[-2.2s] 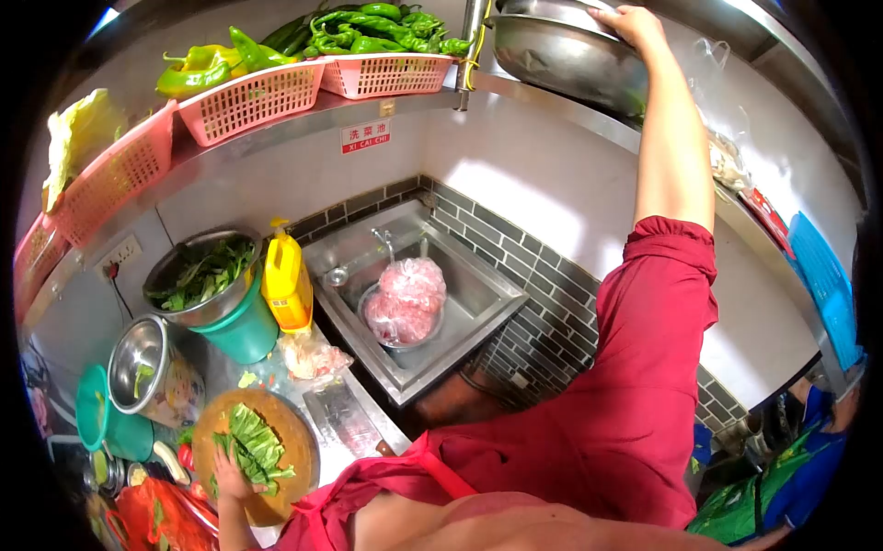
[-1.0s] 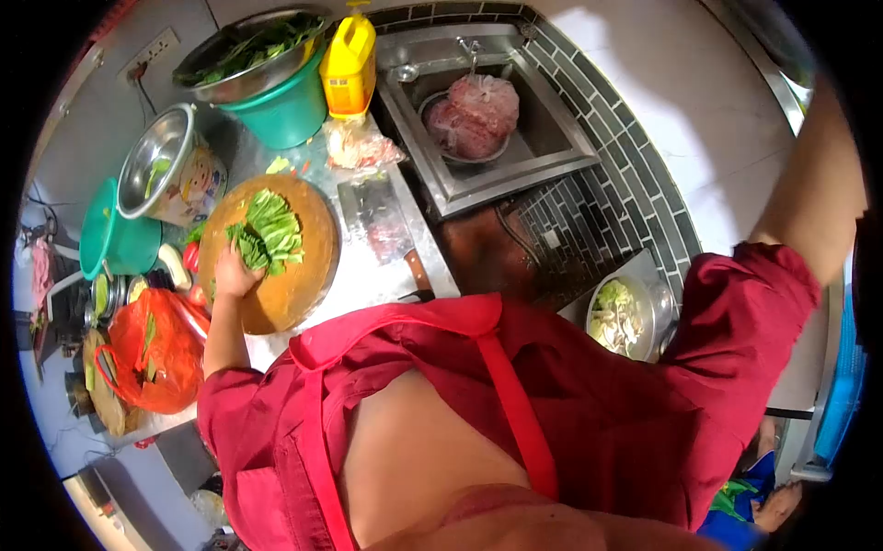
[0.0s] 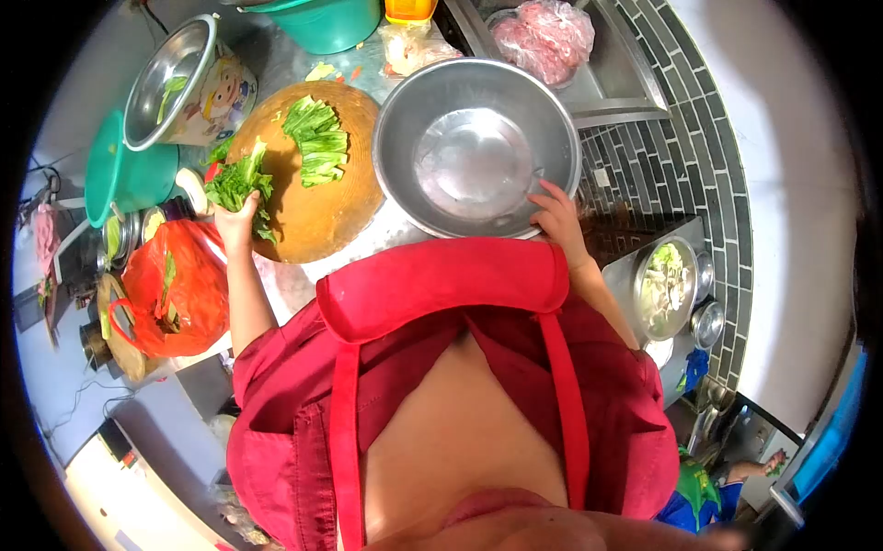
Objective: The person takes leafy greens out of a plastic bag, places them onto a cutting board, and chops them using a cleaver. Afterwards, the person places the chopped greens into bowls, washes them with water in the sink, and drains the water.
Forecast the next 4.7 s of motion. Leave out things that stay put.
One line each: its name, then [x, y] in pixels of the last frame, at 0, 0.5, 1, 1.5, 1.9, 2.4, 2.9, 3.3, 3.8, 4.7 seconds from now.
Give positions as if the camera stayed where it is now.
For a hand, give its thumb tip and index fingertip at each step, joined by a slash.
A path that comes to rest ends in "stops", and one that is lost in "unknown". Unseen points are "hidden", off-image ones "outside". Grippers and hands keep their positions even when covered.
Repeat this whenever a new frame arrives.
deep steel bowl: [476, 149] [488, 152] [486, 153] [480, 147] [479, 150] [490, 153] [499, 155] [503, 153] [550, 111] [564, 23]
bunch of chopped green leaves: [240, 180] [433, 120] [457, 154] [455, 152] [454, 153] [470, 157] [479, 174] [479, 173] [508, 126] [539, 30]
bunch of chopped green stalks: [317, 139] [317, 139] [322, 146] [333, 168] [317, 153] [409, 141] [427, 130] [457, 138] [478, 104] [525, 22]
left hand: [256, 191]/[232, 180] [434, 172]/[410, 108] [336, 134]/[325, 77] [333, 197]/[343, 135] [323, 173]/[314, 126] [422, 177]/[398, 103] [426, 133]/[422, 110] [459, 178]/[449, 127] [462, 155]/[473, 122] [372, 203]/[366, 181]
right hand: [533, 231]/[538, 220] [532, 232]/[536, 220] [534, 231]/[536, 219] [537, 229]/[535, 215] [555, 223]/[555, 198] [560, 199]/[578, 178] [558, 194]/[555, 188] [544, 200]/[530, 199] [594, 172]/[590, 169] [575, 54]/[568, 54]

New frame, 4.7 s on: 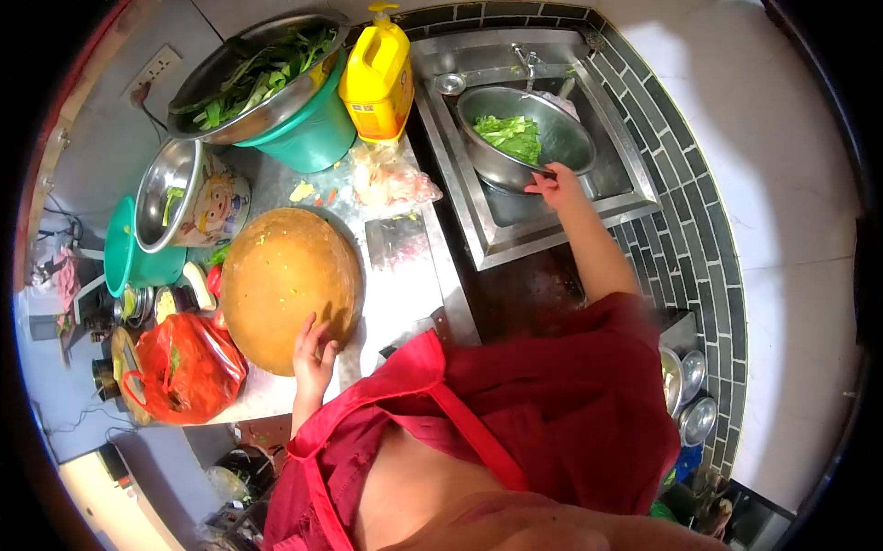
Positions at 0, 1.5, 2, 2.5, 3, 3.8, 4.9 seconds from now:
deep steel bowl: [524, 138] [483, 140] [483, 140] [483, 140] [483, 140] hidden hidden
bunch of chopped green leaves: [510, 138] [498, 122] [498, 122] [498, 122] [498, 122] hidden hidden
red plastic bag of greens: [183, 368] [183, 368] [181, 374] [184, 391] [205, 432] [221, 406] [219, 413]
left hand: [331, 345]/[325, 326] [280, 413]/[258, 400] [142, 392]/[127, 389] [139, 446]/[137, 437] [174, 445]/[164, 437] [196, 433]/[196, 427] [184, 430]/[184, 423]
right hand: [545, 165]/[539, 165] [491, 222]/[485, 218] [263, 358]/[259, 343] [172, 402]/[172, 395] [162, 455]/[156, 452] [197, 413]/[198, 407] [194, 418]/[191, 416]

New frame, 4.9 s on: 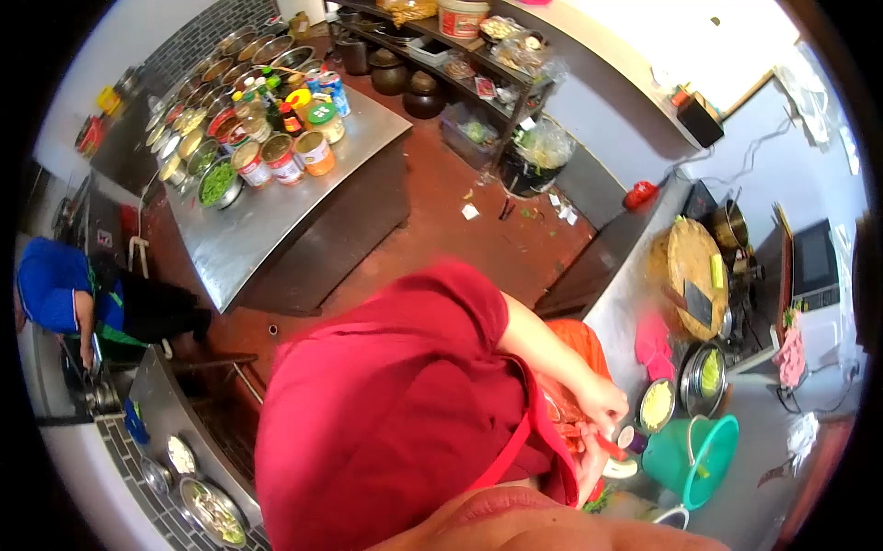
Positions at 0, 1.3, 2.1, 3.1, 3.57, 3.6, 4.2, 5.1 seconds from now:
red plastic bag of greens: [568, 379] [566, 396] [568, 397] [566, 379] [568, 383] [568, 383] [566, 385] [564, 393]
left hand: [596, 437]/[599, 428] [590, 383]/[596, 381] [593, 366]/[597, 361] [586, 401]/[593, 406] [594, 398]/[593, 398] [593, 398]/[592, 396] [605, 419]/[614, 413] [579, 407]/[586, 407]
right hand: [587, 430]/[591, 429] [580, 462]/[584, 456] [591, 473]/[576, 484] [571, 418]/[584, 410] [588, 416]/[592, 411] [590, 416]/[594, 412] [587, 406]/[581, 406] [575, 413]/[587, 412]

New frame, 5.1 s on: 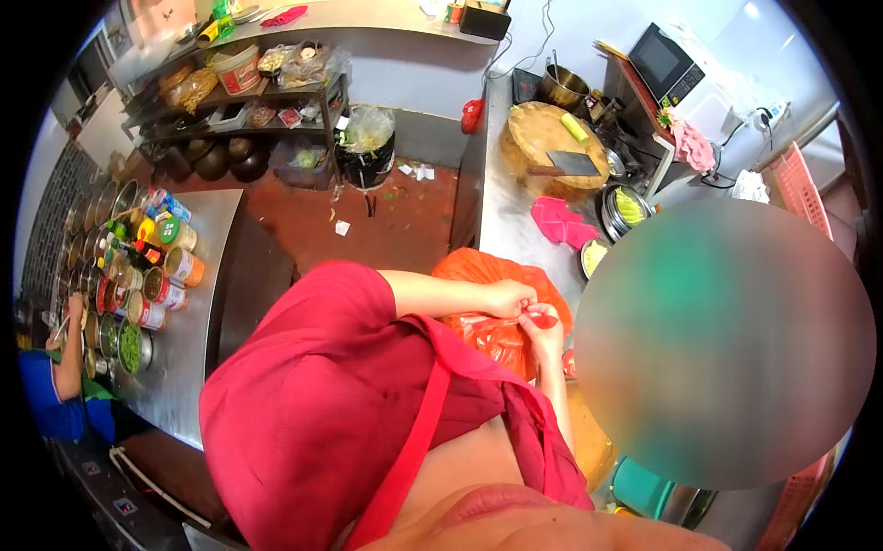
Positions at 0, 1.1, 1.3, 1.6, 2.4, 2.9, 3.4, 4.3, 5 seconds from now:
red plastic bag of greens: [499, 310] [507, 320] [508, 321] [510, 323] [509, 313] [439, 190] [332, 118] [287, 45] [289, 49]
left hand: [521, 311]/[528, 308] [521, 308]/[531, 308] [520, 310]/[529, 311] [520, 306]/[526, 308] [517, 329]/[532, 322] [462, 234]/[481, 219] [309, 137]/[318, 148] [286, 79]/[294, 81] [314, 81]/[318, 91]
right hand: [520, 318]/[530, 310] [531, 322]/[536, 309] [533, 321]/[537, 312] [536, 327]/[541, 324] [531, 339]/[527, 333] [485, 201]/[481, 200] [360, 91]/[357, 95] [296, 31]/[296, 28] [316, 58]/[313, 47]

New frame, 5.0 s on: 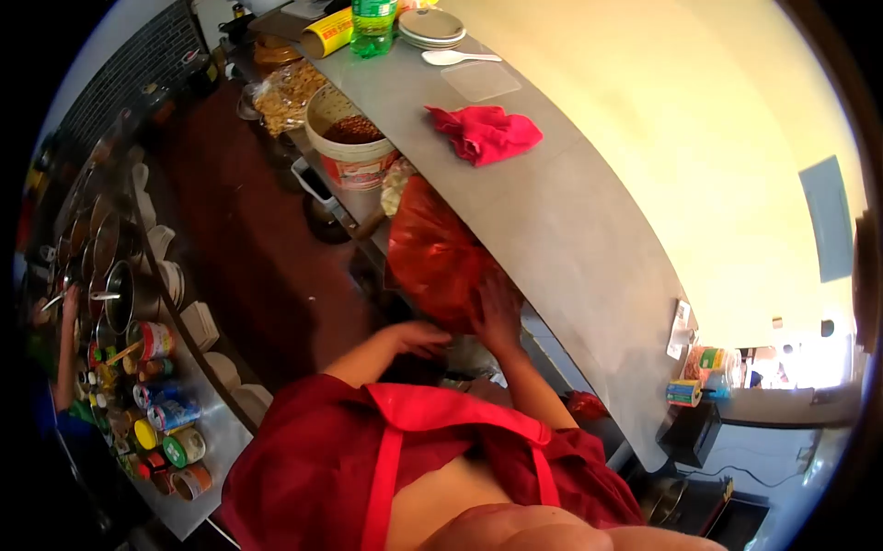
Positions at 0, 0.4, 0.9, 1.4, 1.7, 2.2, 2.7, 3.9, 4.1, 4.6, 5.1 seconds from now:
red plastic bag of greens: [441, 255] [454, 259] [447, 245] [447, 252] [434, 235] stops
left hand: [444, 332]/[444, 328] [431, 256]/[415, 219] [434, 261]/[413, 226] [428, 264]/[391, 227] [407, 280]/[375, 255] [322, 393]/[328, 395] [212, 332]/[225, 346] [146, 93]/[150, 95] [145, 72]/[148, 74] [110, 98]/[112, 97] [90, 125]/[91, 125]
right hand: [473, 313]/[484, 283] [500, 304]/[519, 288] [510, 278]/[526, 265] [512, 293]/[530, 277] [514, 306]/[531, 294] [385, 317]/[387, 300] [310, 307]/[312, 300] [167, 96]/[168, 101] [172, 74]/[174, 79] [133, 65]/[134, 68] [92, 98]/[91, 102]

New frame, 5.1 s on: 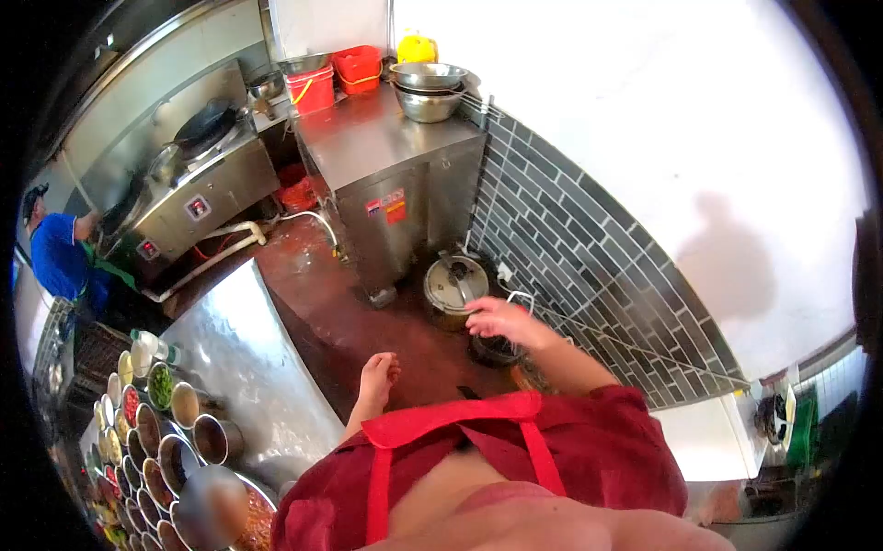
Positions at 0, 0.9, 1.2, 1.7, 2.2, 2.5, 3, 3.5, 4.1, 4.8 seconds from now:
shallow steel basin: [428, 74] [426, 76] [420, 66] [324, 172] outside outside outside hidden hidden hidden
left hand: [387, 356]/[391, 356] [335, 316]/[337, 317] [345, 309]/[347, 311] [362, 358]/[365, 358] outside outside outside unknown
right hand: [472, 318]/[467, 309] [436, 86]/[444, 79] [435, 81]/[444, 75] [392, 167]/[387, 154] [403, 516]/[390, 523] outside outside unknown

